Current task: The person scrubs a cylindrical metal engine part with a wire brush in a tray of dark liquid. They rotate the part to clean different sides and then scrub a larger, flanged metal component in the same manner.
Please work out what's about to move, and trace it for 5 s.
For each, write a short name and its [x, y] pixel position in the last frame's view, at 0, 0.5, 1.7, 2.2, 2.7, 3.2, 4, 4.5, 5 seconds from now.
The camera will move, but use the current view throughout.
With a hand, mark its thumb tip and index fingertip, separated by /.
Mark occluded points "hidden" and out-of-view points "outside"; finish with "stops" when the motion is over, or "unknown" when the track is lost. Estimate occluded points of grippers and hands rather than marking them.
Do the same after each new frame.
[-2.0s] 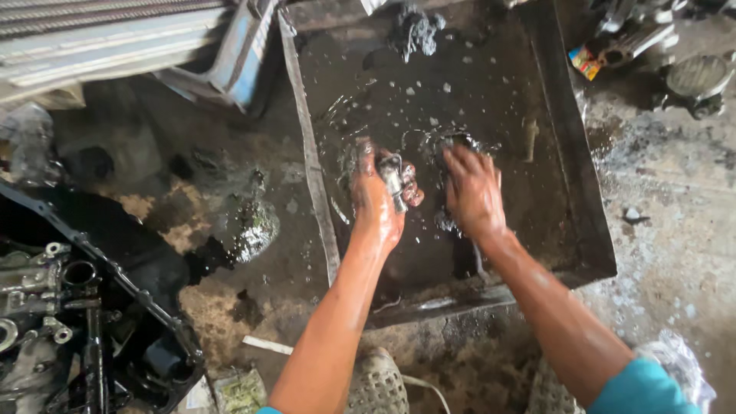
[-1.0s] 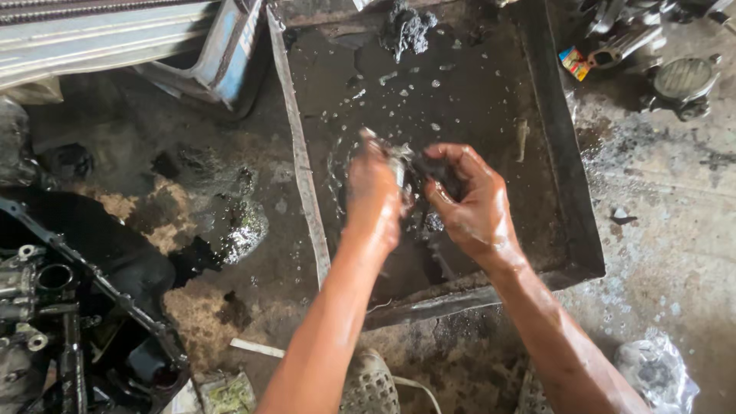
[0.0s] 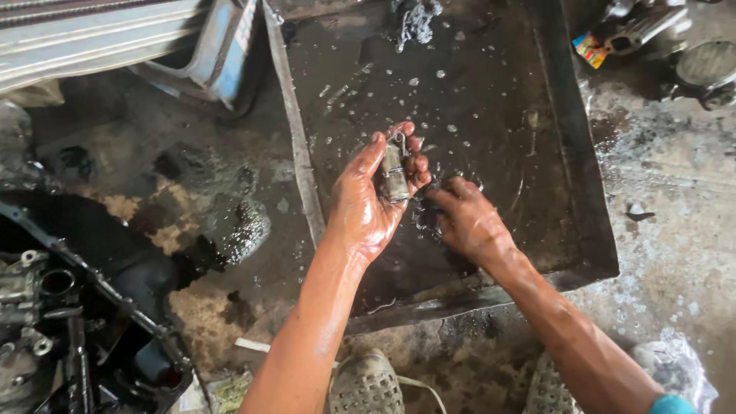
cylindrical metal engine part: [394, 171] [386, 154] [387, 154] [394, 163] [403, 157] [405, 165] [405, 168] [397, 184] [411, 187]
dark steel wool scrubber: [435, 207] [400, 174] [423, 194] [442, 177] [444, 173] [453, 179] [448, 157] [431, 174] [451, 225]
left hand: [376, 137]/[407, 130] [354, 118]/[380, 122] [406, 143]/[385, 124] [379, 141]/[367, 133] [413, 161]/[403, 138] [403, 149]/[405, 144] [392, 160]/[381, 139] [374, 144]/[404, 160] [389, 162]/[409, 160]
right hand: [445, 215]/[435, 185] [395, 198]/[392, 165] [435, 184]/[427, 174] [450, 185]/[448, 159] [432, 158]/[442, 146] [436, 176]/[445, 161] [435, 180]/[440, 151] [436, 201]/[426, 173] [447, 148]/[453, 158]

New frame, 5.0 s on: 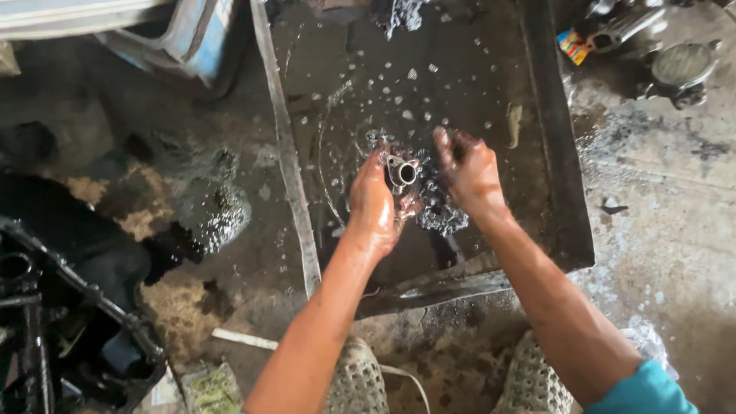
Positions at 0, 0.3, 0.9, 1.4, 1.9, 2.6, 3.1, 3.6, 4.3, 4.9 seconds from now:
cylindrical metal engine part: [401, 174] [392, 165] [403, 175] [380, 175] [402, 173] [391, 156] [398, 154] [377, 161] [391, 156] [387, 155]
left hand: [379, 147]/[400, 146] [371, 130]/[390, 155] [401, 145]/[403, 154] [375, 144]/[380, 165] [398, 141]/[407, 158] [395, 129]/[402, 143] [411, 132]/[389, 143] [364, 126]/[386, 153] [366, 126]/[386, 142] [353, 120]/[377, 133]
right hand: [438, 136]/[443, 146] [441, 175]/[440, 158] [434, 194]/[402, 175] [432, 170]/[424, 138] [437, 176]/[423, 164] [420, 201]/[402, 168] [450, 205]/[418, 180] [417, 152]/[430, 120] [447, 169]/[420, 135] [423, 220]/[385, 171]

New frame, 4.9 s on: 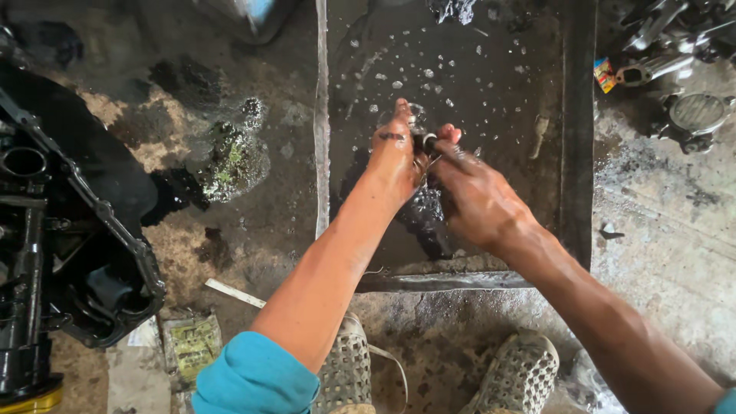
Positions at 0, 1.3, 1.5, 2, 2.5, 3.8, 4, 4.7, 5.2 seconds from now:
cylindrical metal engine part: [423, 141] [408, 146] [403, 143] [400, 147] [417, 147] [424, 116] [421, 124] [425, 124] [399, 133]
left hand: [399, 100]/[417, 118] [399, 102]/[407, 129] [394, 108]/[404, 136] [390, 112]/[401, 138] [413, 103]/[412, 128] [441, 88]/[432, 90] [430, 98]/[414, 118] [433, 97]/[428, 94] [383, 97]/[389, 117]
right hand: [455, 207]/[429, 154] [447, 189]/[453, 163] [480, 107]/[496, 106] [453, 123]/[444, 131] [436, 200]/[440, 199] [478, 156]/[459, 168] [445, 213]/[449, 203] [502, 132]/[485, 134] [489, 91]/[495, 100]

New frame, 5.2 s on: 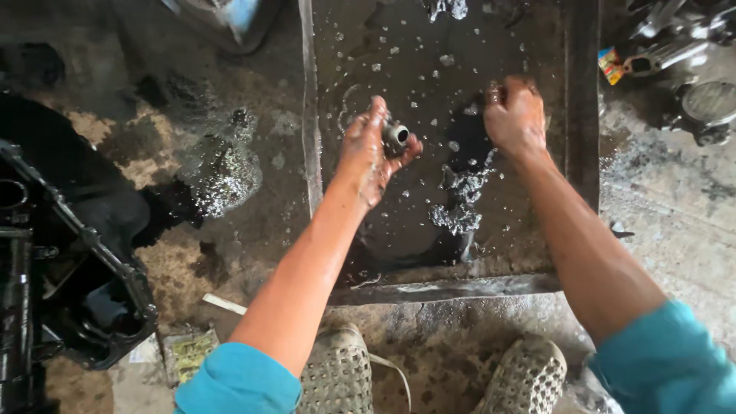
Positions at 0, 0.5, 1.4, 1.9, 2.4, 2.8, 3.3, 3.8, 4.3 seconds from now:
cylindrical metal engine part: [396, 137] [389, 146] [391, 135] [416, 126] [424, 123] [396, 118] [390, 136] [401, 142] [409, 161]
left hand: [377, 101]/[385, 120] [393, 117]/[392, 133] [389, 100]/[382, 104] [427, 105]/[415, 93] [435, 110]/[429, 105] [412, 93]/[402, 99] [381, 111]/[387, 127] [402, 118]/[403, 136] [421, 144]/[407, 162]
right hand: [491, 89]/[497, 98] [437, 102]/[419, 108] [425, 153]/[414, 157] [449, 176]/[443, 178] [444, 202]/[434, 208] [426, 220]/[419, 210] [444, 115]/[437, 134] [439, 168]/[424, 147] [452, 208]/[444, 200]

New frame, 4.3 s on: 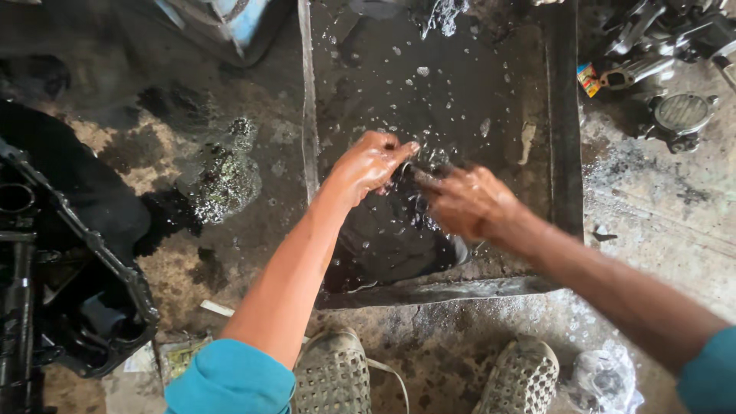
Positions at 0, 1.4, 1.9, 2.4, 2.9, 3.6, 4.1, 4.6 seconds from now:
cylindrical metal engine part: [403, 164] [399, 151] [398, 134] [398, 145] [393, 160] [398, 159] [390, 150] [406, 147]
dark steel wool scrubber: [444, 218] [444, 218] [444, 218] [444, 218] [444, 218] [415, 164] [424, 168] [432, 171]
left hand: [414, 148]/[401, 166] [379, 114]/[392, 128] [378, 94]/[386, 109] [382, 102]/[386, 126] [384, 123]/[384, 144] [381, 119]/[372, 134] [375, 110]/[364, 127] [399, 111]/[389, 128]
right hand: [446, 209]/[437, 202] [423, 189]/[422, 169] [403, 204]/[394, 188] [444, 204]/[444, 187] [434, 165]/[436, 147] [415, 162]/[421, 145] [414, 203]/[400, 157] [423, 175]/[423, 159]

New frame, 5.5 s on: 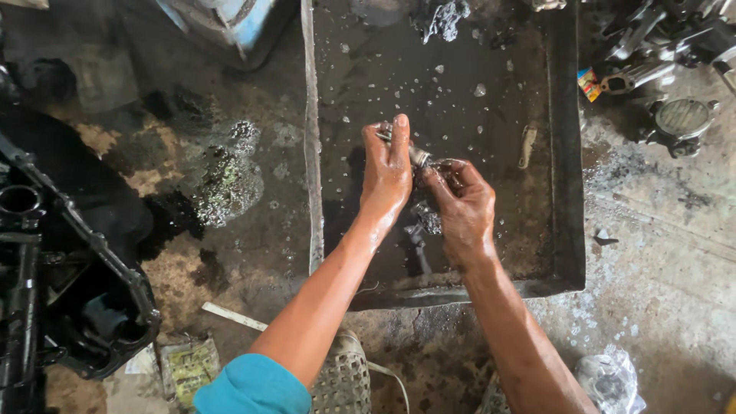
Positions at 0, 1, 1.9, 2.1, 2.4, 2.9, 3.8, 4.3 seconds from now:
cylindrical metal engine part: [409, 149] [416, 156] [431, 136] [442, 124] [428, 139] [456, 109] [443, 129] [450, 128]
dark steel wool scrubber: [443, 177] [456, 178] [471, 168] [466, 165] [454, 169] [481, 159] [492, 155] [453, 187]
left hand: [401, 119]/[398, 132] [417, 127]/[404, 135] [436, 105]/[418, 119] [456, 110]/[433, 96] [437, 116]/[412, 134] [483, 129]/[469, 88] [449, 116]/[431, 117] [473, 145]/[462, 133]
right hand: [429, 173]/[431, 165] [442, 176]/[453, 166] [463, 177]/[467, 149] [477, 155]/[478, 158] [462, 178]/[458, 159] [488, 150]/[483, 148] [478, 167]/[485, 152] [470, 165]/[462, 163]

